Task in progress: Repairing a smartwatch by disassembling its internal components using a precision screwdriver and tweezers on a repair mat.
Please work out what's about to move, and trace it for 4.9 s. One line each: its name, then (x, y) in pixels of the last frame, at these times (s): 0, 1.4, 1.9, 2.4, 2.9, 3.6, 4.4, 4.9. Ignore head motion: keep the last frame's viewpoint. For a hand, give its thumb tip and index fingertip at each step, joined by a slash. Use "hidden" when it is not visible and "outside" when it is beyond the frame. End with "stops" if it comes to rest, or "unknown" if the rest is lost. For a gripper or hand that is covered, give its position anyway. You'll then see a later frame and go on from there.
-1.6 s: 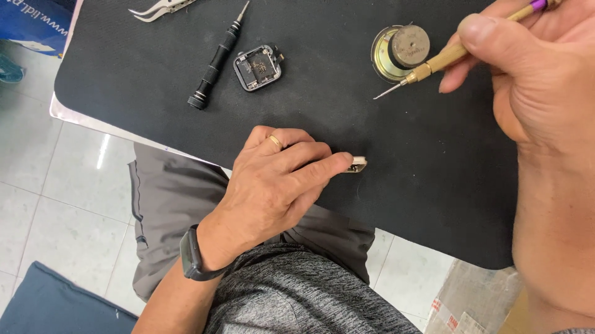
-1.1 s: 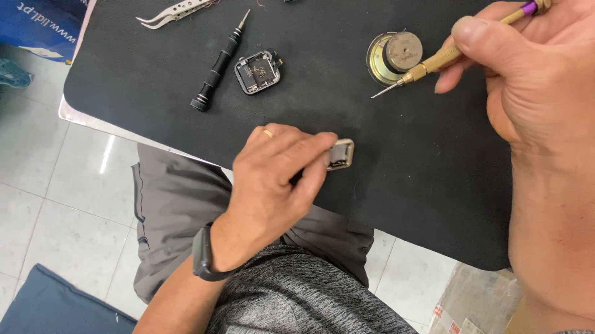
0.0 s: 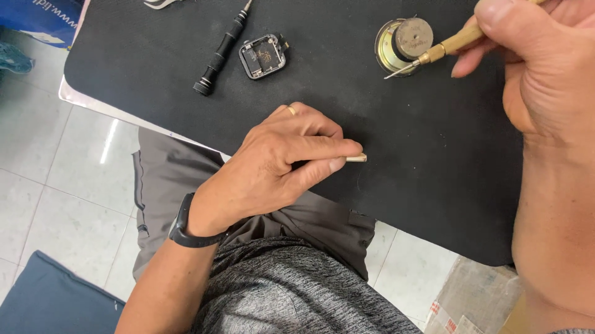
gold smartwatch case: (352, 158) (351, 151) (349, 148) (352, 146) (352, 146) (357, 147) (373, 162) (367, 166)
left hand: (342, 161)/(363, 154) (342, 150)/(359, 140) (334, 137)/(353, 123) (343, 132)/(356, 118) (339, 134)/(357, 120) (355, 147)/(364, 126) (335, 154)/(393, 164) (351, 160)/(386, 152)
right hand: (486, 7)/(477, 26) (482, 5)/(475, 25) (484, 5)/(472, 30) (487, 2)/(477, 29) (485, 4)/(484, 23) (483, 3)/(476, 28) (480, 10)/(472, 24) (477, 17)/(471, 26)

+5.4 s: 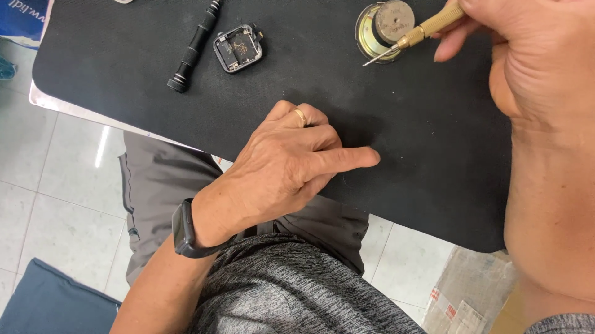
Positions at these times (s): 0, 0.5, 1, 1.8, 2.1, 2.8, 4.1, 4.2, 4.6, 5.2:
gold precision screwdriver: (443, 18) (442, 18) (443, 18) (443, 18) (443, 18) (450, 12) outside outside outside outside
gold smartwatch case: (347, 162) (341, 166) (338, 163) (361, 147) (361, 148) (354, 116) (319, 94) (318, 94) (324, 99) hidden
left hand: (327, 145)/(375, 153) (332, 153)/(368, 147) (326, 155)/(366, 147) (337, 148)/(366, 135) (354, 144)/(362, 138) (340, 108)/(350, 106) (305, 86)/(321, 74) (304, 86)/(319, 73) (333, 103)/(336, 80) (391, 44)/(408, 19)
right hand: outside outside outside outside/(453, 3) outside/(455, 10) outside/(469, 2) outside outside outside outside

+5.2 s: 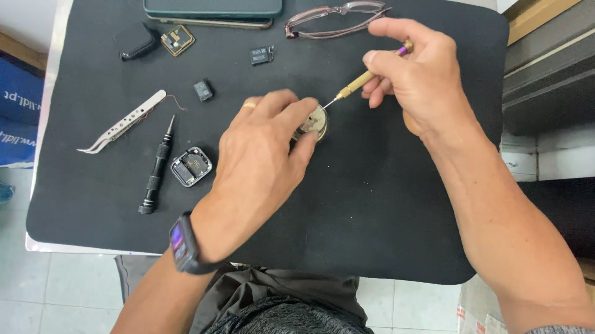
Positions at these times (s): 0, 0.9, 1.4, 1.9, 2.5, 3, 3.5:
gold precision screwdriver: (366, 77) (363, 77) (364, 74) (361, 77) (366, 70) (398, 55) (393, 68)
gold smartwatch case: hidden hidden (268, 181) (268, 181) (268, 181) (268, 181) (259, 198)
left hand: (308, 132)/(315, 112) (308, 104)/(315, 115) (297, 94)/(309, 106) (320, 113)/(320, 106) (306, 112)/(317, 106) (246, 167)/(240, 145) (253, 210)/(258, 180)
right hand: (368, 60)/(365, 29) (368, 63)/(363, 34) (368, 59)/(364, 34) (363, 60)/(359, 36) (369, 53)/(364, 28) (417, 33)/(436, 62) (403, 45)/(404, 85)

